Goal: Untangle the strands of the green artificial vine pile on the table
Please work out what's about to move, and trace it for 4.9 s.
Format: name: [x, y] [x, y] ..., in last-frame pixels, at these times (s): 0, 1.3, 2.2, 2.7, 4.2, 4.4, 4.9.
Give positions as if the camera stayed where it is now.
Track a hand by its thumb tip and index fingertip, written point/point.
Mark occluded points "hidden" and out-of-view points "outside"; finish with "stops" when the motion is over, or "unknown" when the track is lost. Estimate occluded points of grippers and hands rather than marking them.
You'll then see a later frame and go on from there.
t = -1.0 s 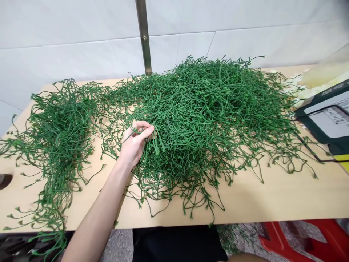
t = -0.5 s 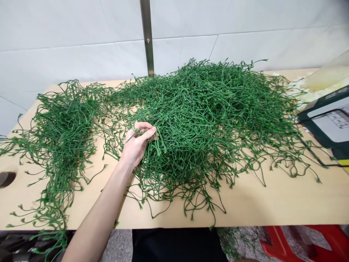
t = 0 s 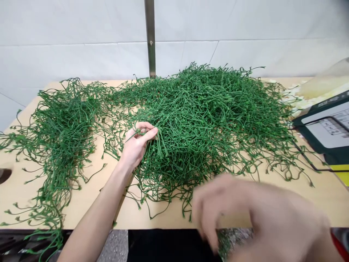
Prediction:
small bunch of green artificial vine strands: [154, 137] [157, 133] [150, 131] [153, 131] [161, 136] [161, 134] [158, 133]
left hand: [160, 131]/[152, 130] [161, 132]/[151, 135] [153, 125]/[144, 126] [155, 127]/[148, 128] [165, 140]/[158, 136] [163, 138]/[158, 134] [162, 132]/[157, 132]
right hand: outside/[206, 258] [161, 130]/[165, 140] [164, 124]/[158, 130] [156, 132]/[156, 131] [162, 133]/[171, 144] [161, 131]/[167, 143] [161, 133]/[167, 144]

